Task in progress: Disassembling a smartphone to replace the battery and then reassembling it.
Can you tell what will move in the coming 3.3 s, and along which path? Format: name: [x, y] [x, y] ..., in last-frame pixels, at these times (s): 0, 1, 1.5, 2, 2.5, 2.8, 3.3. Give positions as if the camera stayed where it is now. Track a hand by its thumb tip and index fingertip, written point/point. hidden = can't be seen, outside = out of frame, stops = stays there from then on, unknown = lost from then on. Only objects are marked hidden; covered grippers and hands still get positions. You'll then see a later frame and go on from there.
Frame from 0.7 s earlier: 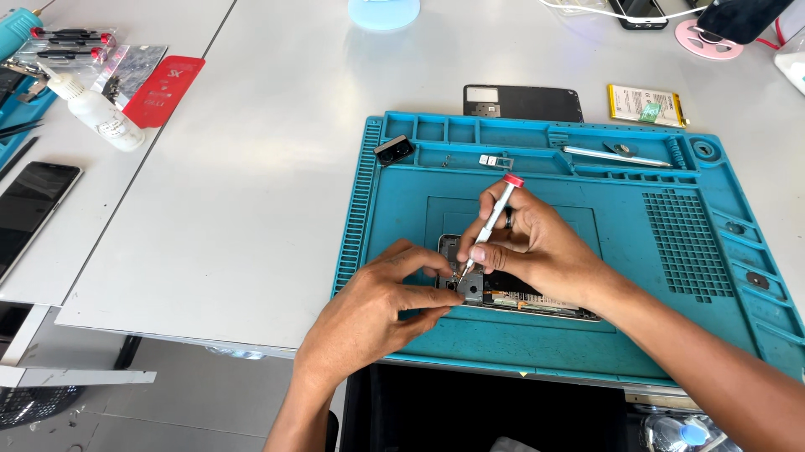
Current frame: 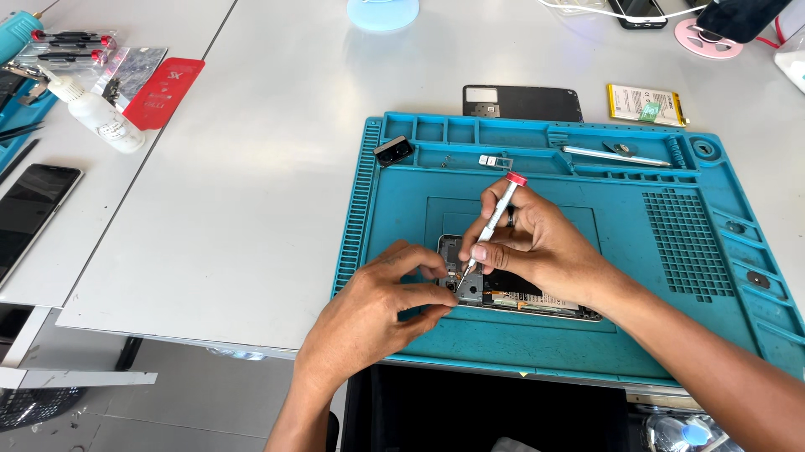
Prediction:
silver screwdriver with red cap: [492, 223] [478, 289] [475, 281] [476, 283] [498, 121] [468, 122] [573, 148]
opened smartphone without back cover: [516, 281] [517, 272] [517, 275] [514, 273] [479, 281] [477, 281] [483, 279]
left hand: [447, 310]/[454, 306] [448, 305]/[442, 283] [442, 325]/[446, 259] [450, 326]/[444, 265] [414, 336]/[418, 272] [433, 345]/[430, 264] [471, 331]/[460, 260]
right hand: [474, 252]/[485, 222] [476, 296]/[443, 280] [451, 320]/[464, 283] [453, 332]/[463, 278] [479, 150]/[499, 93] [456, 143]/[467, 89] [552, 169]/[565, 144]

